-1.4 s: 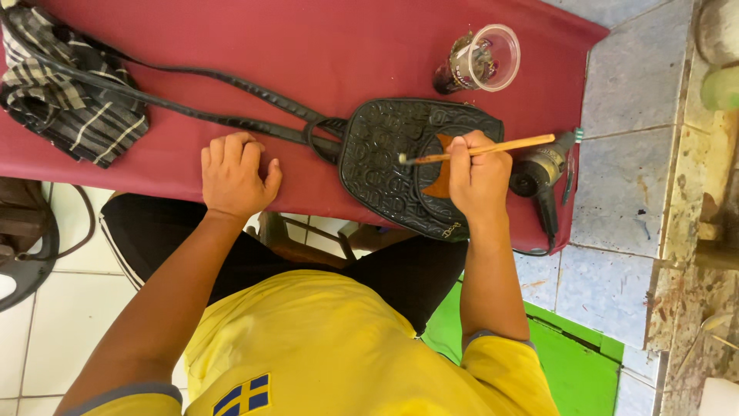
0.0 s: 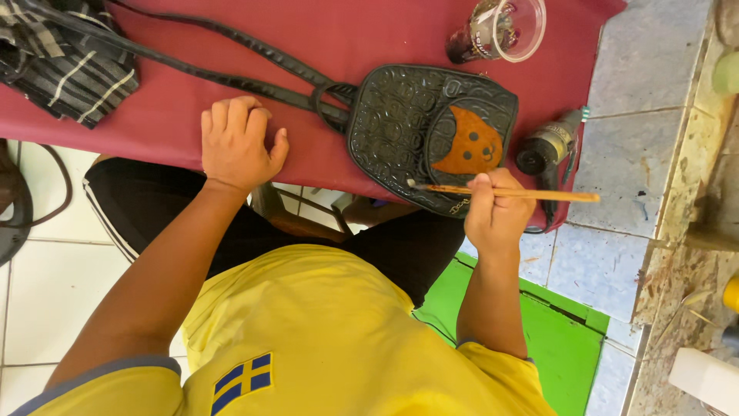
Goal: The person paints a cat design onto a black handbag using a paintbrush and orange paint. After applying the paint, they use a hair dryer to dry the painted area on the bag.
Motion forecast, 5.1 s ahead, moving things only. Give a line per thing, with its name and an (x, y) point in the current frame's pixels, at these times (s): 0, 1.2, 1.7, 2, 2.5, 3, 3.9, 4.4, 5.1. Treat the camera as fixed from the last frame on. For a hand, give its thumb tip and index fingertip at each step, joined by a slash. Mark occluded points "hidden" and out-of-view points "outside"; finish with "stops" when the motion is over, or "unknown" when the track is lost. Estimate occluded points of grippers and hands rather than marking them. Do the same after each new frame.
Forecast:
wooden paintbrush: (505, 192) (508, 257) (478, 248) (491, 219) (487, 174) (488, 165) (474, 142) (465, 142) (461, 166)
right hand: (483, 172)/(471, 189) (488, 231)/(473, 241) (460, 226)/(449, 236) (478, 199)/(464, 209) (482, 154)/(465, 161) (484, 149)/(467, 153) (474, 128)/(459, 128) (460, 124)/(443, 131) (447, 147)/(434, 165)

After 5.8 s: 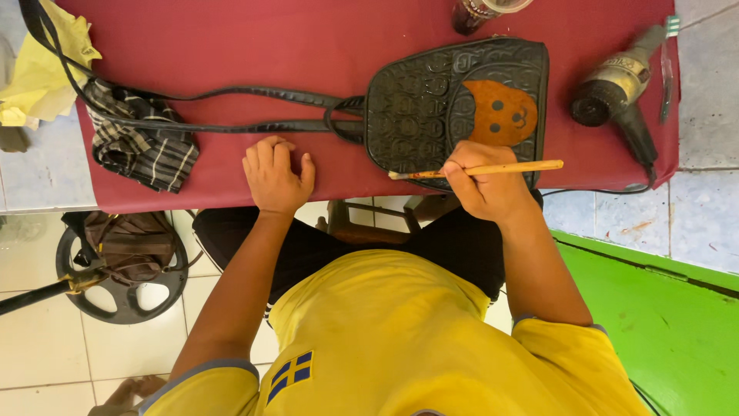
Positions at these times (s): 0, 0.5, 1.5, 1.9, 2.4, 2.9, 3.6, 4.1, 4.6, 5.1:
wooden paintbrush: (476, 171) (520, 179) (469, 101) (509, 95) (636, 60) outside (572, 18) stops
worn gray and black hair dryer: (610, 89) (610, 89) (610, 89) (610, 89) (610, 89) (610, 89) (607, 88) (609, 108) (627, 212) (509, 177)
left hand: (304, 155)/(292, 153) (305, 155)/(293, 153) (304, 154)/(291, 152) (303, 154)/(292, 153) (303, 155)/(292, 151) (303, 155)/(292, 150) (307, 154)/(294, 151) (304, 152)/(290, 149) (303, 154)/(287, 147) (267, 238)/(246, 230)
right hand: (444, 157)/(459, 182) (485, 168)/(504, 190) (457, 84)/(448, 91) (499, 78)/(488, 88) (637, 39)/(617, 41) outside (596, 141)/(634, 117) (595, 145)/(622, 144) (587, 257)/(598, 253) (496, 230)/(503, 236)

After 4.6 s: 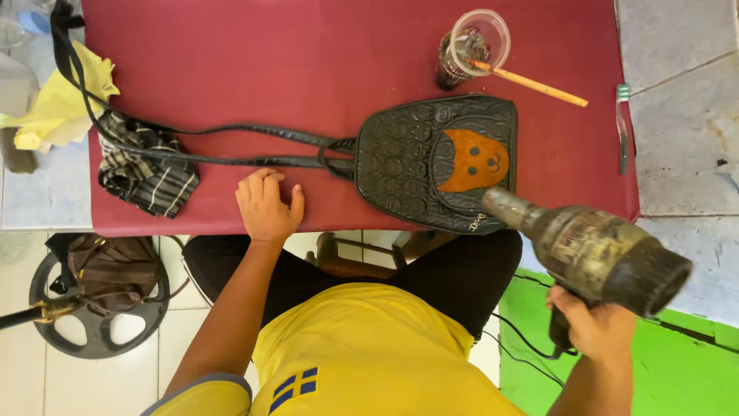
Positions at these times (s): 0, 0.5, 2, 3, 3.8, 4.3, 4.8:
worn gray and black hair dryer: (591, 251) (479, 216) (424, 172) (470, 193) (446, 123) (436, 100) (441, 156)
left hand: (295, 186)/(281, 179) (254, 266)/(235, 257) (239, 243)/(236, 235) stops
right hand: (557, 292)/(567, 289) (472, 263)/(478, 269) (441, 222)/(443, 228) (481, 245)/(491, 252) (455, 166)/(468, 159) (450, 141)/(463, 136) (452, 202)/(466, 200)

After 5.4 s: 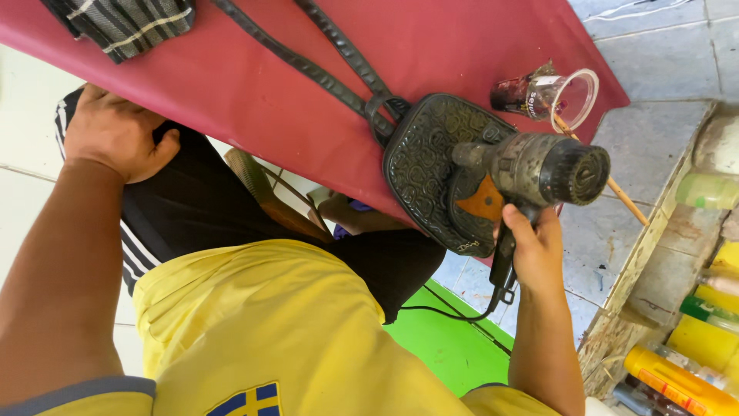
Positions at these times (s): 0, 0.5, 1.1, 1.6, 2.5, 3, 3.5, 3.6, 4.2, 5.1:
worn gray and black hair dryer: (533, 168) (529, 116) (515, 105) (529, 93) (509, 125) (488, 168) (491, 199) (493, 206) (512, 207) (543, 134)
right hand: (508, 206)/(509, 213) (502, 162)/(507, 159) (488, 155)/(494, 155) (507, 141)/(511, 145) (489, 175)/(497, 177) (473, 216)/(472, 242) (487, 246)/(490, 263) (485, 251)/(490, 271) (506, 250)/(506, 264) (517, 172)/(522, 168)

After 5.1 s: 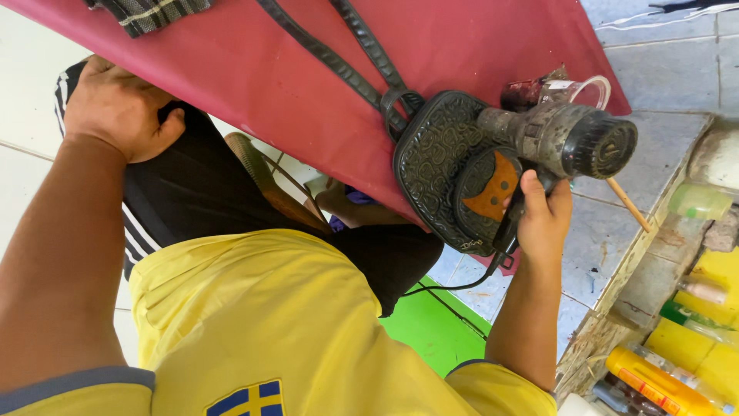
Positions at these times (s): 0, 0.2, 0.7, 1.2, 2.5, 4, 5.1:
worn gray and black hair dryer: (558, 138) (558, 132) (546, 123) (540, 120) (519, 154) (504, 211) (517, 215)
right hand: (529, 173)/(533, 170) (530, 171)/(531, 175) (517, 165)/(521, 160) (513, 161)/(515, 156) (495, 195)/(491, 203) (493, 251)/(477, 269) (503, 251)/(496, 254)

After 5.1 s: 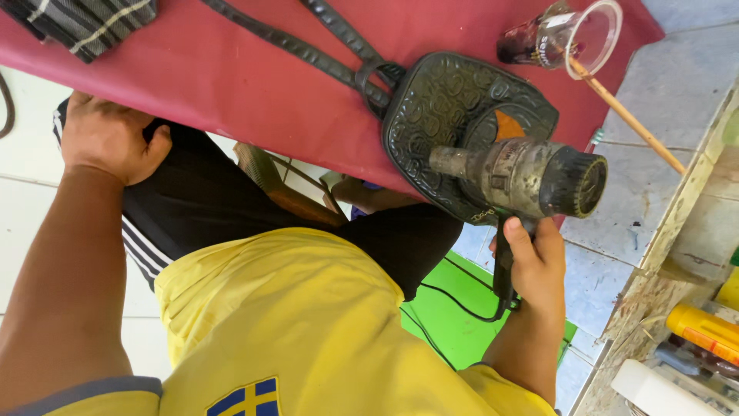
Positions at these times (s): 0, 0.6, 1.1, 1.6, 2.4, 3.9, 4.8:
worn gray and black hair dryer: (524, 178) (559, 97) (546, 71) (541, 65) (530, 62) (519, 69) (494, 114)
right hand: (513, 219)/(509, 222) (531, 135)/(530, 137) (522, 115)/(518, 121) (515, 113)/(507, 122) (507, 113)/(502, 128) (498, 120)/(495, 134) (485, 167)/(486, 170)

